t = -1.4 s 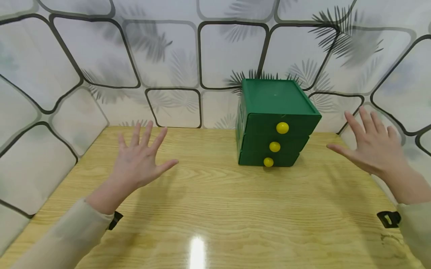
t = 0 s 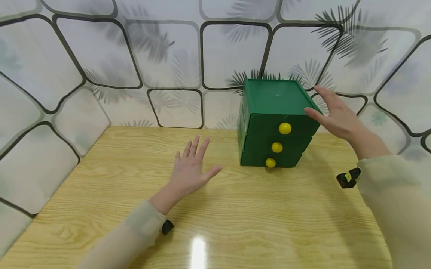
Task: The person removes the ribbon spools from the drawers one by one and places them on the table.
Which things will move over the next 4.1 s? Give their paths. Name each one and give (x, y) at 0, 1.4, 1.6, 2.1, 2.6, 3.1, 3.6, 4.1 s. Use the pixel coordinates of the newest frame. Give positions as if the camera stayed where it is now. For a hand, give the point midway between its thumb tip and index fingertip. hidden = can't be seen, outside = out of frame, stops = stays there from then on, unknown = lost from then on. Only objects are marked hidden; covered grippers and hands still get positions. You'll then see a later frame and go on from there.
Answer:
green top drawer with yellow knob: (285, 126) (285, 126) (285, 126) (285, 126) (285, 125) (284, 125) (286, 129) (290, 139)
left hand: (215, 152) (266, 143) (274, 142) (286, 135) (288, 131) (289, 132) (291, 138) (296, 149)

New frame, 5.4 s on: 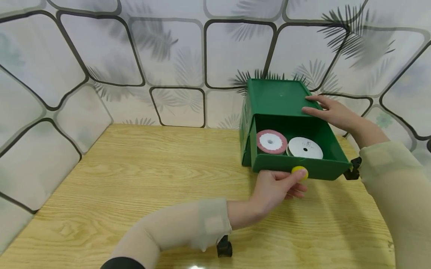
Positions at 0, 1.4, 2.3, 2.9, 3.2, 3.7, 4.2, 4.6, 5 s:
left hand: (305, 177) (261, 182) (249, 120) (282, 123) (287, 134) (284, 142) (278, 147) (277, 149) (280, 146)

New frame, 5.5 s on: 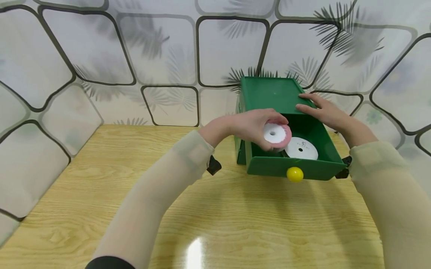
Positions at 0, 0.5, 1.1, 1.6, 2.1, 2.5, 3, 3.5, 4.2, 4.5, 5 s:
pink ribbon spool: (275, 134) (274, 122) (243, 115) (206, 123) (180, 132) (167, 135) (154, 141) (154, 148) stops
left hand: (280, 136) (280, 123) (249, 115) (212, 123) (185, 130) (171, 134) (158, 141) (157, 146) (157, 139) (165, 130) (200, 125)

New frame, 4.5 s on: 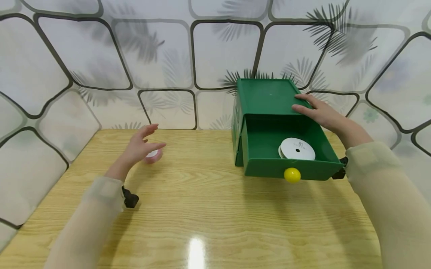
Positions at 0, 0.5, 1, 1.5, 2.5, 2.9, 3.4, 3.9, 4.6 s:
white ribbon spool: (297, 150) (297, 150) (297, 150) (297, 150) (297, 150) (297, 150) (297, 150) (297, 145) (278, 121)
left hand: (162, 133) (196, 127) (241, 119) (277, 124) (298, 145) (298, 148) (297, 148) (298, 143) (277, 120)

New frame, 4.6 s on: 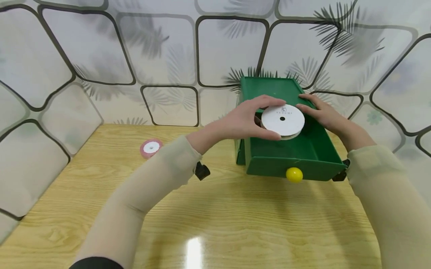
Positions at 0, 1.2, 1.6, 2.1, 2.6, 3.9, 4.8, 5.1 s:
white ribbon spool: (282, 120) (202, 131) (187, 141) (176, 143) (178, 149) stops
left hand: (281, 120) (201, 132) (186, 142) (176, 143) (178, 147) (185, 143) (236, 184) (259, 195)

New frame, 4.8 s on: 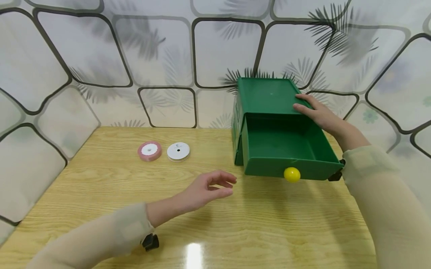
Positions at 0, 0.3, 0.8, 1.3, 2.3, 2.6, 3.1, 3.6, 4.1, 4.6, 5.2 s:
green top drawer with yellow knob: (290, 161) (290, 161) (290, 161) (290, 161) (289, 156) (288, 151) (284, 140) (280, 129) (278, 125) stops
left hand: (234, 184) (257, 195) (290, 196) (299, 186) (297, 174) (296, 168) (292, 153) (286, 138) (283, 131) (283, 130) (276, 152)

